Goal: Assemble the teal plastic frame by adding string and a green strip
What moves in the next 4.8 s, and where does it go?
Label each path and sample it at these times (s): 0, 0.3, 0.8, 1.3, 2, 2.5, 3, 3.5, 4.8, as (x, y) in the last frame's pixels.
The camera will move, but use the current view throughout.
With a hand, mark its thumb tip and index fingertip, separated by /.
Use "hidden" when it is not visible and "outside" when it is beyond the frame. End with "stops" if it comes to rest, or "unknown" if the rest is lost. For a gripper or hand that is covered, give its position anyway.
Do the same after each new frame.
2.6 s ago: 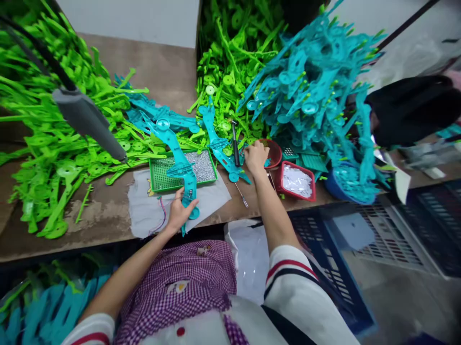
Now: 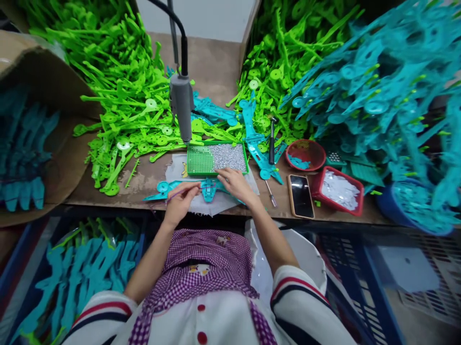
thin purple string: (186, 193) (199, 190) (213, 194) (215, 195) (216, 197) (198, 197) (199, 197) (200, 197) (223, 209)
left hand: (198, 187)/(201, 185) (205, 189)/(205, 187) (216, 193)/(214, 192) (218, 194)/(216, 196) (220, 195)/(219, 197) (195, 193)/(200, 194) (206, 208)/(204, 202) (200, 196)/(195, 196) (146, 177)/(142, 180)
right hand: (217, 178)/(211, 172) (215, 190)/(210, 183) (219, 196)/(215, 187) (221, 195)/(217, 192) (221, 196)/(218, 193) (241, 189)/(243, 174) (178, 207)/(180, 209) (200, 200)/(196, 202) unknown

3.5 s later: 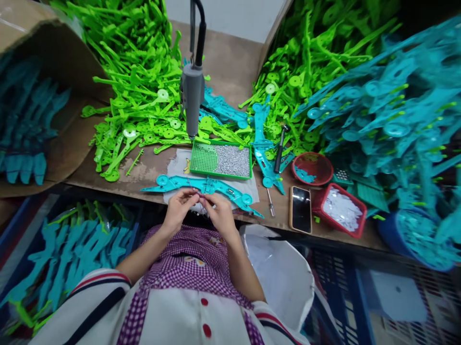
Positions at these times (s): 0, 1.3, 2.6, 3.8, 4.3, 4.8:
thin purple string: (200, 196) (220, 210) (202, 213) hidden hidden hidden
left hand: (200, 195)/(195, 193) (149, 168)/(144, 170) (203, 206)/(202, 209) (204, 188)/(206, 191) (205, 189)/(207, 191) (210, 197)/(210, 193)

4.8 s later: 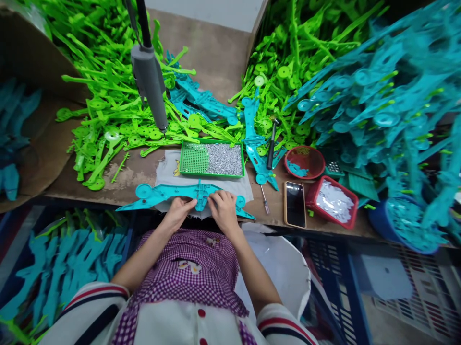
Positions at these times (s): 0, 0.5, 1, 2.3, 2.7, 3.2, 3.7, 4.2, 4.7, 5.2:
thin purple string: hidden hidden hidden (219, 223) (219, 225) (216, 225) (212, 226) (183, 190) (174, 185) (161, 188)
left hand: (201, 200)/(200, 195) (202, 203)/(200, 195) (200, 204)/(197, 205) (184, 192)/(184, 193) (181, 192)/(181, 193) (192, 201)/(193, 201) (186, 199)/(186, 200) (170, 186)/(170, 188) (155, 181)/(154, 183) (127, 187)/(125, 187)
right hand: (207, 198)/(206, 198) (206, 197)/(204, 199) (205, 196)/(204, 200) (204, 195)/(204, 198) (205, 202)/(204, 202) (204, 203)/(201, 202) (203, 203)/(200, 203) (206, 207)/(205, 202) (220, 219)/(218, 219) (203, 191)/(202, 175)

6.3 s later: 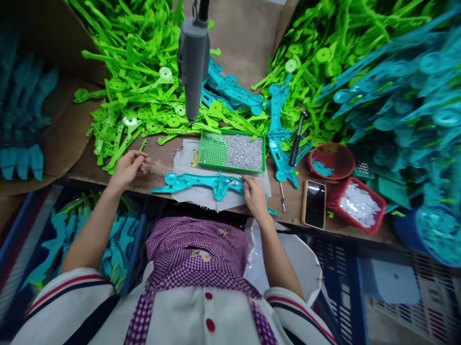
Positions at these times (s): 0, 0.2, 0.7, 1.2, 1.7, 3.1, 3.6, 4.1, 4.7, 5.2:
teal plastic bow-shaped frame: (220, 185) (221, 186) (224, 187) (229, 192) (221, 186) (224, 189) stops
thin purple string: (162, 172) (163, 173) (158, 179) (158, 179) (158, 179) (158, 179) (158, 179) (158, 176) (165, 183) (175, 215)
green plastic strip: hidden (118, 152) (118, 152) (118, 152) (120, 153) (139, 164) (170, 171) (187, 181) (184, 182) (170, 171)
left hand: (148, 158)/(148, 159) (145, 174)/(151, 172) (144, 177)/(152, 176) (139, 170)/(145, 168) (125, 177)/(106, 169) (138, 175)/(139, 177) (97, 162)/(111, 155) (142, 156)/(145, 154) (159, 177)/(161, 178) (167, 223)/(167, 228)
right hand: (244, 184)/(238, 176) (247, 184)/(241, 178) (249, 184)/(244, 178) (251, 189)/(254, 178) (209, 196)/(206, 185) (142, 177)/(138, 177) (186, 175)/(181, 176) (204, 188)/(199, 190) (199, 186)/(196, 183) (185, 181)/(183, 178)

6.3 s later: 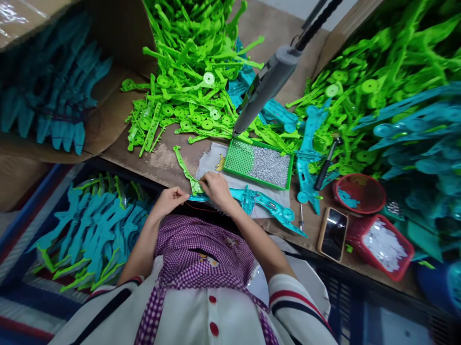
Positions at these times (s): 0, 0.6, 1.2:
left hand: (192, 196)/(184, 200) (191, 189)/(191, 190) (187, 197)/(195, 197)
right hand: (201, 183)/(201, 184) (197, 195)/(194, 188) (180, 197)/(179, 183)

